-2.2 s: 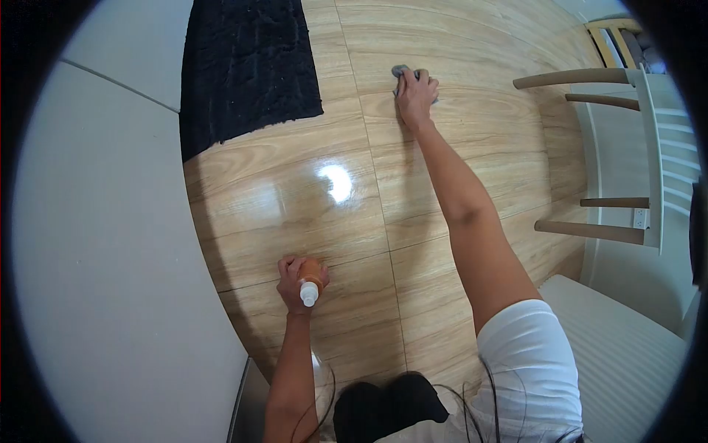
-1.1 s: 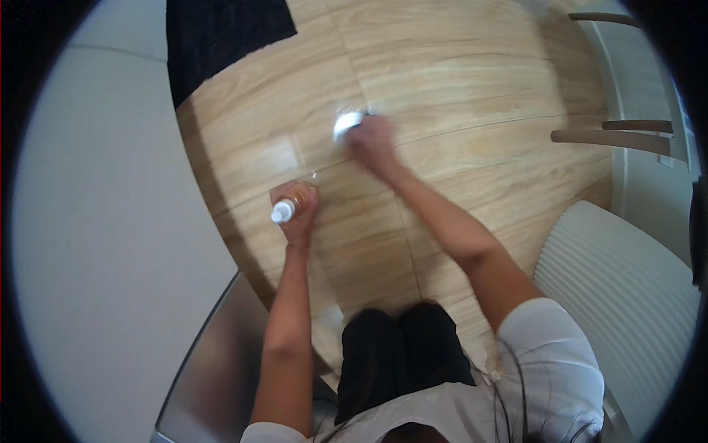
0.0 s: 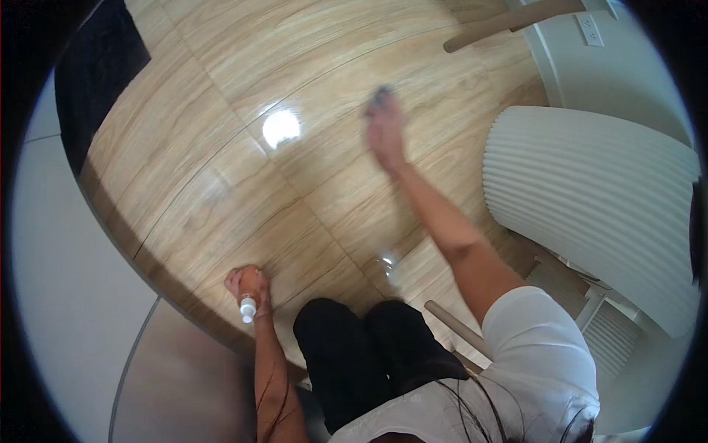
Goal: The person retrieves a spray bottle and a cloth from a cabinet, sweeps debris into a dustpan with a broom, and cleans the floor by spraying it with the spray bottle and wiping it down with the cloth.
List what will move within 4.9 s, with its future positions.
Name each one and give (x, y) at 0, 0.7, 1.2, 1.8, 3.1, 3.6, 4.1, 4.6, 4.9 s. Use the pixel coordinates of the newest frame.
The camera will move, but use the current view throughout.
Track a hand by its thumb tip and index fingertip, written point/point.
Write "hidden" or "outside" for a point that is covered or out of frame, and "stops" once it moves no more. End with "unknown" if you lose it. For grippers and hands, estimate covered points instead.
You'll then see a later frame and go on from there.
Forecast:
orange spray bottle: (250, 289) (255, 288) (264, 290) (328, 363) (326, 332) (325, 338) (368, 391) (372, 410) (374, 404)
gray cloth: (381, 100) (314, 99) (117, 203) (263, 340) (423, 118) (334, 290) (456, 256) (356, 346) (391, 314)
left hand: (260, 273)/(241, 270) (265, 269)/(249, 268) (260, 280)/(250, 270) (335, 344)/(314, 349) (333, 319)/(320, 318) (338, 324)/(323, 325) (377, 377)/(365, 381) (383, 397)/(369, 400) (384, 393)/(371, 394)
right hand: (370, 118)/(369, 106) (303, 115)/(299, 100) (116, 230)/(107, 225) (282, 348)/(272, 350) (411, 124)/(412, 111) (339, 306)/(329, 305) (447, 254)/(457, 247) (354, 358)/(350, 353) (384, 323)/(386, 316)

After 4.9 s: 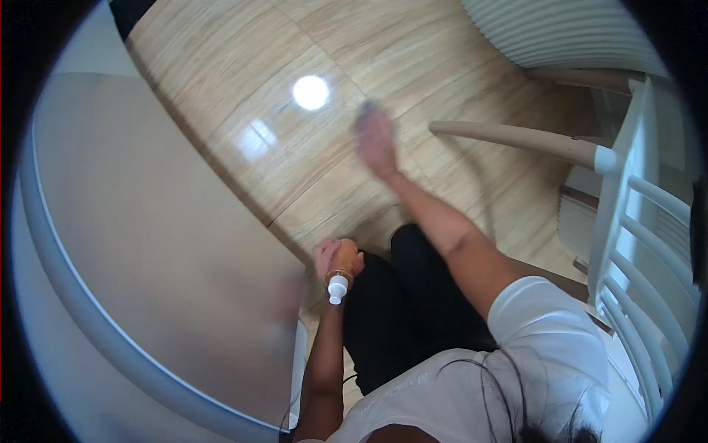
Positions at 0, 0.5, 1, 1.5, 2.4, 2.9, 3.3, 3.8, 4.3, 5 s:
orange spray bottle: (342, 268) (403, 193) (395, 197) (404, 190) (329, 293) (328, 292) (329, 290) (340, 313) (318, 414) (355, 433)
gray cloth: (368, 116) (511, 105) (565, 149) (489, 167) (486, 165) (409, 232) (503, 156) (329, 257) (336, 290) (239, 308)
white trash bin: hidden hidden hidden hidden (256, 366) (256, 366) (256, 366) (256, 366) (243, 367) (305, 415)
left hand: (362, 252)/(336, 240) (413, 188)/(403, 171) (411, 193)/(401, 174) (416, 186)/(407, 170) (348, 283)/(331, 280) (342, 279)/(327, 276) (342, 278)/(325, 274) (352, 303)/(336, 305) (327, 416)/(309, 418) (353, 431)/(340, 432)
right hand: (362, 135)/(363, 119) (507, 102)/(513, 95) (568, 138)/(570, 139) (482, 166)/(492, 158) (476, 172)/(480, 159) (411, 249)/(404, 242) (494, 153)/(504, 145) (338, 269)/(325, 267) (337, 299)/(329, 293) (237, 318)/(228, 312)

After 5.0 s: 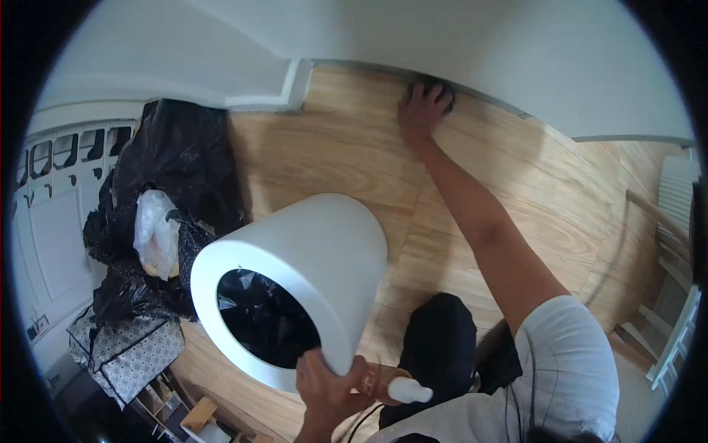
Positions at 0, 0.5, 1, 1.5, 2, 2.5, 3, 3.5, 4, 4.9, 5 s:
orange spray bottle: (385, 384) (378, 382) (410, 237) (533, 331) (545, 329) (540, 322) (541, 324) (545, 324) (357, 346) (314, 339) (314, 339)
gray cloth: (431, 93) (390, 146) (572, 238) (575, 295) (584, 340) (558, 385) (580, 358) (489, 353) (558, 343) (499, 353) (503, 363)
white trash bin: (292, 288) (287, 267) (340, 121) (351, 112) stops
left hand: (375, 378)/(362, 364) (355, 372)/(342, 349) (404, 241)/(432, 188) (537, 311)/(559, 301) (542, 340)/(549, 330) (542, 327)/(545, 319) (540, 330)/(548, 321) (541, 335)/(546, 326) (372, 340)/(362, 336) (331, 337)/(318, 327) (330, 337)/(318, 328)
right hand: (404, 97)/(411, 82) (383, 173)/(383, 164) (566, 236)/(575, 231) (564, 297)/(576, 293) (573, 343)/(582, 340) (557, 381)/(561, 384) (573, 358)/(580, 355) (481, 366)/(485, 357) (557, 337)/(567, 341) (493, 351)/(506, 347) (500, 359)/(512, 358)

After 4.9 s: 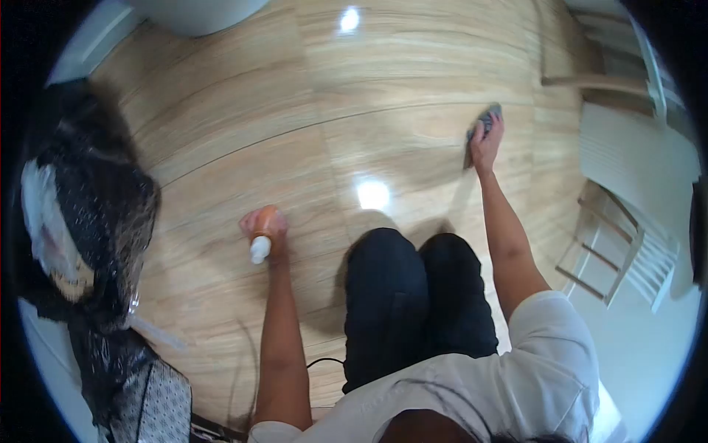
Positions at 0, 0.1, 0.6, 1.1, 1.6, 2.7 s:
orange spray bottle: (264, 231) (263, 231) (259, 226) (261, 229) (259, 294) (240, 334)
gray cloth: (487, 121) (499, 139) (454, 163) (420, 208) (496, 199) (402, 245)
left hand: (283, 215)/(258, 210) (282, 216)/(260, 211) (283, 208)/(269, 211) (285, 207)/(275, 210) (276, 277)/(256, 279) (252, 323)/(243, 329)
right hand: (479, 121)/(489, 111) (493, 136)/(504, 131) (448, 184)/(448, 166) (410, 224)/(411, 211) (492, 195)/(502, 191) (386, 244)/(396, 233)

